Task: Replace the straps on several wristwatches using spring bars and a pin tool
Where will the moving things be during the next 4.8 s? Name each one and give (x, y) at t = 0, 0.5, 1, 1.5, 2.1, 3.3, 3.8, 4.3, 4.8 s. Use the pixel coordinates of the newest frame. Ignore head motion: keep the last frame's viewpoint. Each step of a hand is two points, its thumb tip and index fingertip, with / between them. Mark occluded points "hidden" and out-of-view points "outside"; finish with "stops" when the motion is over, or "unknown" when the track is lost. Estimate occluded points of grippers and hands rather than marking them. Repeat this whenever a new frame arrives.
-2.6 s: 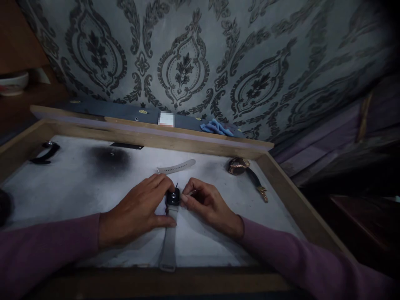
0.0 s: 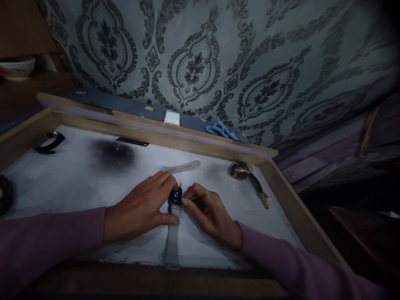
grey strap with buckle: (173, 240) (174, 241) (173, 247) (173, 246) (183, 224) (163, 154) (182, 154) (178, 158) (173, 155)
silver pin tool: (193, 199) (189, 201) (190, 200) (191, 198) (192, 196) (198, 188) (203, 191) stops
left hand: (177, 219)/(176, 199) (177, 217)/(176, 199) (178, 218)/(177, 197) (174, 219)/(179, 196) (171, 213)/(174, 214) (161, 163)/(153, 167) (168, 159)/(169, 160) (161, 165)/(169, 159) (167, 166)/(166, 165)
right hand: (183, 199)/(188, 207) (182, 202)/(186, 211) (181, 199)/(187, 207) (182, 197)/(187, 204) (183, 197)/(188, 203) (188, 183)/(192, 187) (199, 198)/(195, 190) (199, 200)/(189, 186) (196, 195)/(195, 187)

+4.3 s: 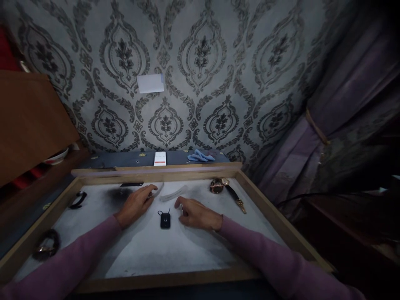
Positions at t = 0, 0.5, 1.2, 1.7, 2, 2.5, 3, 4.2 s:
black smartwatch body: (165, 221) (165, 221) (165, 221) (165, 221) (165, 221) (165, 221) (165, 221) (167, 229)
grey strap with buckle: (157, 190) (149, 189) (143, 183) stops
grey strap with holes: (171, 197) (171, 197) (171, 197) (170, 197) (170, 194) (166, 197) (160, 208) (152, 202)
silver pin tool: (181, 210) (179, 208) (150, 201) (133, 196) stops
left hand: (152, 198)/(157, 192) (153, 197)/(154, 197) (139, 195)/(142, 196) (130, 197)/(127, 197) (140, 196)/(139, 199) (155, 198)/(158, 199) (155, 191)/(159, 197) (156, 202)/(156, 208)
right hand: (183, 219)/(175, 209) (178, 214)/(176, 208) (169, 196)/(167, 190) (179, 199)/(174, 194) (180, 198)/(177, 199) (168, 199)/(173, 208) (156, 204)/(163, 214) (177, 228)/(159, 227)

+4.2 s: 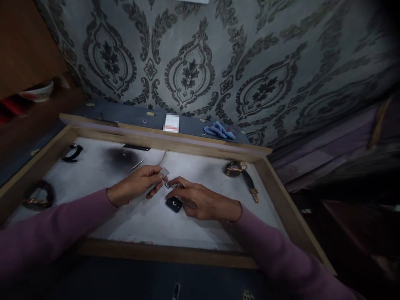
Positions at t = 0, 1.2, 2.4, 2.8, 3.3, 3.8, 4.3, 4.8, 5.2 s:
black smartwatch body: (174, 203) (172, 203) (181, 191) (181, 191) (181, 191) (181, 191) (180, 188) (177, 192) (173, 188)
grey strap with holes: (161, 174) (165, 173) (166, 180) (165, 181) (164, 183) (165, 181) (164, 178) (164, 177) (165, 183)
left hand: (168, 176)/(166, 182) (173, 176)/(170, 181) (179, 185)/(173, 193) (180, 186)/(173, 193) (179, 195)/(173, 193) (180, 191)/(172, 194) (180, 185)/(172, 191) (181, 181)/(167, 189) (185, 196)/(174, 188)
right hand: (188, 207)/(167, 201) (178, 210)/(175, 203) (178, 198)/(174, 205) (177, 199)/(175, 206) (176, 199)/(175, 206) (176, 198)/(170, 204) (187, 179)/(176, 205) (182, 185)/(172, 199) (175, 184)/(173, 193)

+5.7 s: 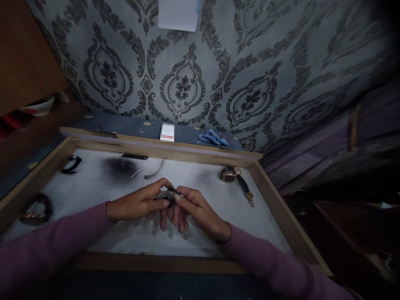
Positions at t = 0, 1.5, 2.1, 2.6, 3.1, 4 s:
black smartwatch body: (173, 195) (172, 198) (172, 196) (172, 197) (174, 194) (183, 187)
grey strap with holes: (163, 196) (165, 195) (163, 196) (163, 198) (164, 194) (165, 185)
left hand: (177, 202)/(174, 199) (180, 203)/(175, 203) (175, 206)/(177, 201) (178, 206)/(176, 203) (176, 202)/(176, 202) (182, 188)/(177, 197)
right hand: (172, 194)/(173, 206) (172, 194)/(177, 208) (174, 193)/(179, 206) (173, 195)/(178, 208) (174, 191)/(180, 204) (182, 192)/(179, 180)

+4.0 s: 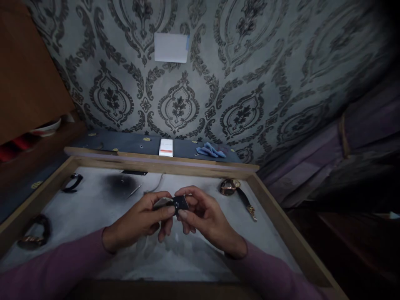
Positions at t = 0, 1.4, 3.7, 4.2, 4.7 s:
black smartwatch body: (180, 204) (168, 196) (172, 205) (178, 200) (178, 202)
grey strap with holes: (162, 203) (150, 191) hidden (126, 217) (126, 217)
left hand: (179, 206)/(175, 215) (166, 190)/(161, 202) (166, 209)/(164, 216) (164, 266)/(181, 273) unknown
right hand: (179, 210)/(176, 197) (205, 234)/(171, 210) (171, 209)/(171, 200) (178, 202)/(178, 195) (178, 205)/(177, 197)

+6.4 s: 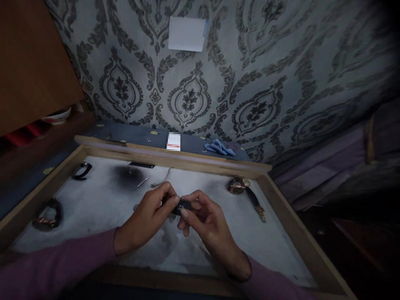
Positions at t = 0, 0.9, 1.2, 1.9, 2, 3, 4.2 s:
black smartwatch body: (182, 206) (185, 201) (187, 195) (185, 193) (185, 193) (189, 203) (186, 205)
left hand: (180, 196)/(174, 207) (185, 198)/(177, 207) (185, 184)/(178, 201) (187, 189)/(176, 197) (185, 184)/(176, 198) (193, 212)/(184, 213) (184, 193)/(176, 212)
right hand: (179, 209)/(184, 205) (184, 203)/(187, 200) (186, 197)/(188, 195) (184, 193)/(186, 191) (182, 195)/(184, 194) (189, 190)/(192, 209) (188, 194)/(188, 207)

